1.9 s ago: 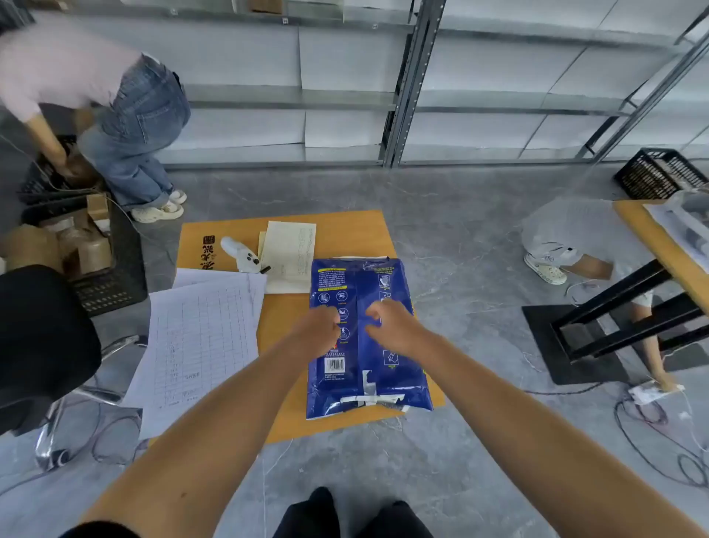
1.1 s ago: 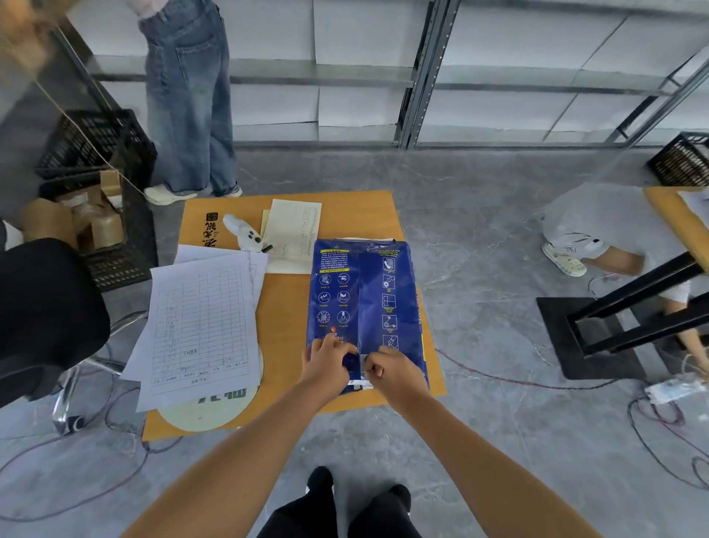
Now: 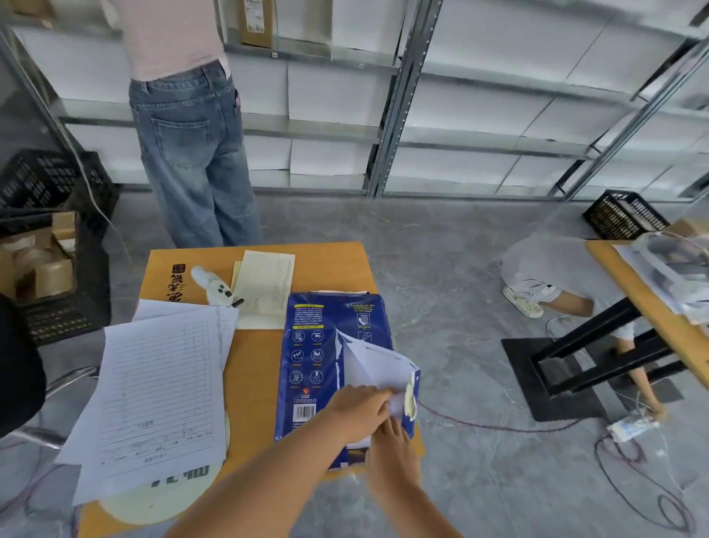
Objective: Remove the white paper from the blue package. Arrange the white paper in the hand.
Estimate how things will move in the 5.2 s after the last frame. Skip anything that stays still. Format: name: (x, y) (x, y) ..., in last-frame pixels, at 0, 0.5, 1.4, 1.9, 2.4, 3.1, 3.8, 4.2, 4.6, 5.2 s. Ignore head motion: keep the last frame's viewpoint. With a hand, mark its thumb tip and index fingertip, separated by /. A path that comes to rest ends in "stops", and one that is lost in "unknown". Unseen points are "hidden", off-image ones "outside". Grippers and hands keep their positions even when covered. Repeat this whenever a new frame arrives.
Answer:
stack of white paper: (356, 372) (356, 372) (342, 434) (341, 432) (344, 437) (345, 446) (351, 467) (351, 470) (350, 479) outside
left hand: (383, 402)/(389, 396) (303, 423)/(302, 425) (282, 443)/(279, 449) (296, 435)/(285, 437) (286, 448)/(283, 449) (291, 458)/(278, 461) (291, 487)/(292, 499) (301, 445)/(303, 445) (298, 437)/(303, 437) (309, 469)/(304, 454)
right hand: (363, 481)/(366, 433) (407, 441)/(402, 425) (399, 441)/(394, 445) (394, 431)/(396, 434) (396, 440)/(397, 443) (399, 459)/(400, 462) (394, 475)/(392, 457) (382, 440)/(387, 443) (382, 428)/(378, 437) (381, 453)/(383, 448)

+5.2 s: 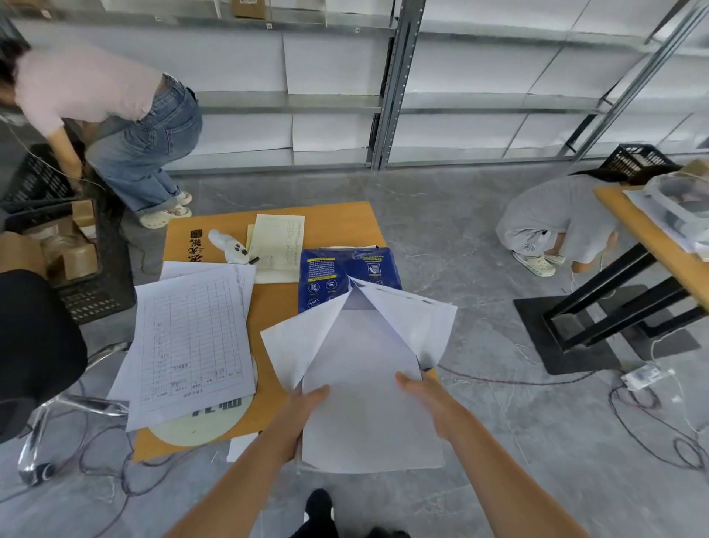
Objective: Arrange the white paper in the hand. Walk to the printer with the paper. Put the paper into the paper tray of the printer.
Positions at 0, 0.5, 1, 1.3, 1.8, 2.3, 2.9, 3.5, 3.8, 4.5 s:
stack of white paper: (368, 394) (379, 463) outside outside hidden hidden hidden hidden hidden hidden
left hand: (332, 389)/(326, 380) (322, 455)/(326, 441) outside outside unknown
right hand: (397, 376)/(398, 371) (419, 453)/(411, 433) outside outside unknown

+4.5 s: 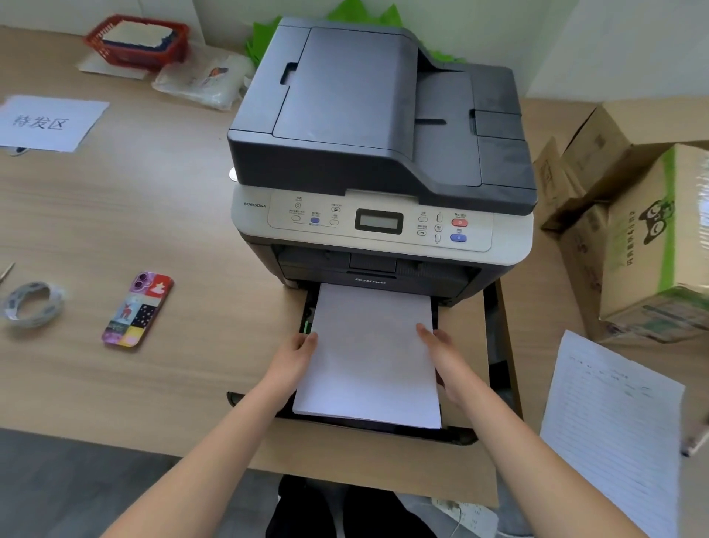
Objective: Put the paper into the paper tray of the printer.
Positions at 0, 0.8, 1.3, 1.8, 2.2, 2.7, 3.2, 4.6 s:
black printer paper tray: (366, 369) (366, 369) (366, 369) (366, 369) (366, 369) (366, 369) (366, 369) (371, 301)
left hand: (313, 330)/(317, 336) (313, 323)/(308, 329) (317, 336)/(306, 311) (300, 359)/(291, 352) (294, 358)/(299, 354) (293, 366)/(302, 349) (320, 366)/(328, 366) (343, 324)/(338, 316)
right hand: (418, 323)/(429, 326) (411, 325)/(421, 314) (408, 339)/(427, 297) (441, 365)/(438, 363) (439, 380)/(442, 372) (436, 381)/(428, 380) (403, 360)/(407, 336) (432, 338)/(418, 326)

